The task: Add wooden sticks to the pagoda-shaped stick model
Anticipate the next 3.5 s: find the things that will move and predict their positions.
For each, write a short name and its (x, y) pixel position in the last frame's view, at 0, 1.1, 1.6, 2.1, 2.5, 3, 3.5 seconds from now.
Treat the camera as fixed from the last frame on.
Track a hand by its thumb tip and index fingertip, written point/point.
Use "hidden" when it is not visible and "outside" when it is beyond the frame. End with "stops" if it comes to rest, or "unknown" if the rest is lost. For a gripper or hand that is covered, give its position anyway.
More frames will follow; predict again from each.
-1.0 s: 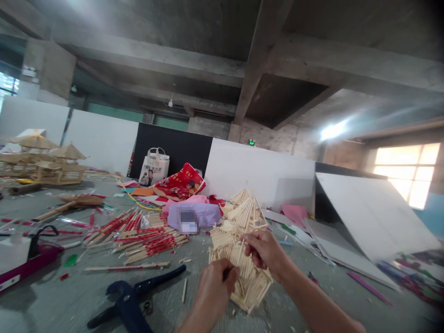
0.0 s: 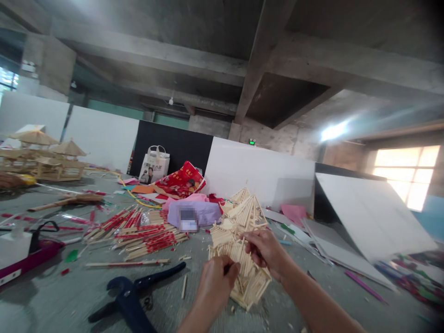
thin wooden stick: (242, 254) (243, 253) (242, 252) (242, 251) (242, 249) (242, 250) (228, 284)
left hand: (238, 264)/(236, 280) (237, 266)/(235, 280) (237, 265)/(236, 280) (237, 264)/(235, 280) (236, 265)/(235, 279) (237, 267)/(235, 283) (228, 254)/(229, 253)
right hand: (243, 233)/(244, 243) (245, 231)/(242, 237) (245, 232)/(242, 237) (245, 231)/(241, 235) (246, 229)/(242, 231) (246, 230)/(241, 232) (231, 255)/(231, 277)

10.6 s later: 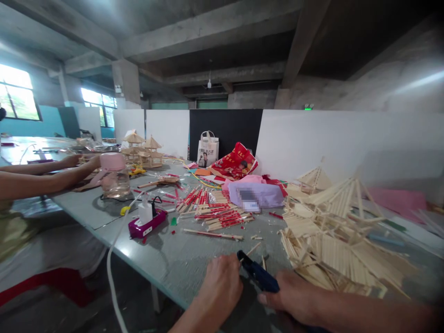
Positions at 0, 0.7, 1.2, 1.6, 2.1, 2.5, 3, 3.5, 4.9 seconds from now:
dark blue cutter: (259, 276) (262, 276) (260, 271) (260, 273) (245, 267) (234, 263) (222, 259) stops
thin wooden stick: (250, 252) (254, 256) (254, 248) hidden hidden hidden hidden (394, 270) (351, 218)
left hand: (232, 273)/(237, 276) (238, 273)/(242, 276) (236, 260)/(239, 274) (240, 258)/(240, 269) (250, 224)/(249, 227) (268, 220)/(263, 219) (252, 220)/(249, 224) (400, 269)/(385, 273) (351, 220)/(347, 217)

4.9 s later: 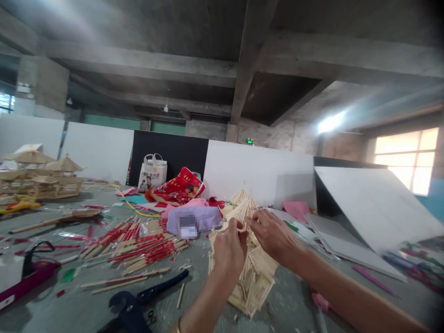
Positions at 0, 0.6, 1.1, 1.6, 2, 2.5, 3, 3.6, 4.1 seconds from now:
pagoda-shaped stick model: (246, 252) (246, 252) (246, 252) (246, 252) (244, 251) (245, 252) (242, 245) (238, 243) (236, 244)
left hand: (242, 231)/(242, 229) (234, 235)/(238, 234) (222, 241)/(222, 243) (222, 311)/(224, 324) (214, 298)/(221, 294) (213, 292)/(219, 288) (215, 274)/(219, 275) (218, 279)/(216, 279) (231, 282)/(236, 282)
right hand: (254, 228)/(247, 224) (253, 229)/(248, 222) (280, 220)/(274, 215) (299, 331)/(287, 327) (281, 303)/(274, 308) (269, 297)/(263, 304) (271, 275)/(267, 281) (266, 271)/(256, 276) (262, 285)/(249, 288)

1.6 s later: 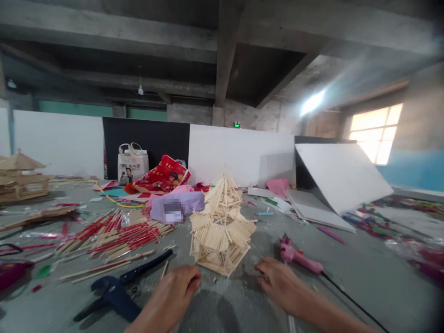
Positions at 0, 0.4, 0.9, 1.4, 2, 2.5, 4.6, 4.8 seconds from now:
pagoda-shaped stick model: (222, 228) (224, 227) (223, 228) (220, 222) (215, 220) (214, 221) hidden hidden
left hand: (198, 277)/(201, 286) (193, 268)/(201, 264) (191, 264)/(199, 260) (193, 249)/(198, 250) (196, 252)/(195, 253) (209, 254)/(214, 253) unknown
right hand: (264, 280)/(256, 279) (252, 263)/(247, 267) (242, 260)/(237, 266) (243, 243)/(240, 248) (238, 240)/(229, 245) (233, 251)/(222, 255) unknown

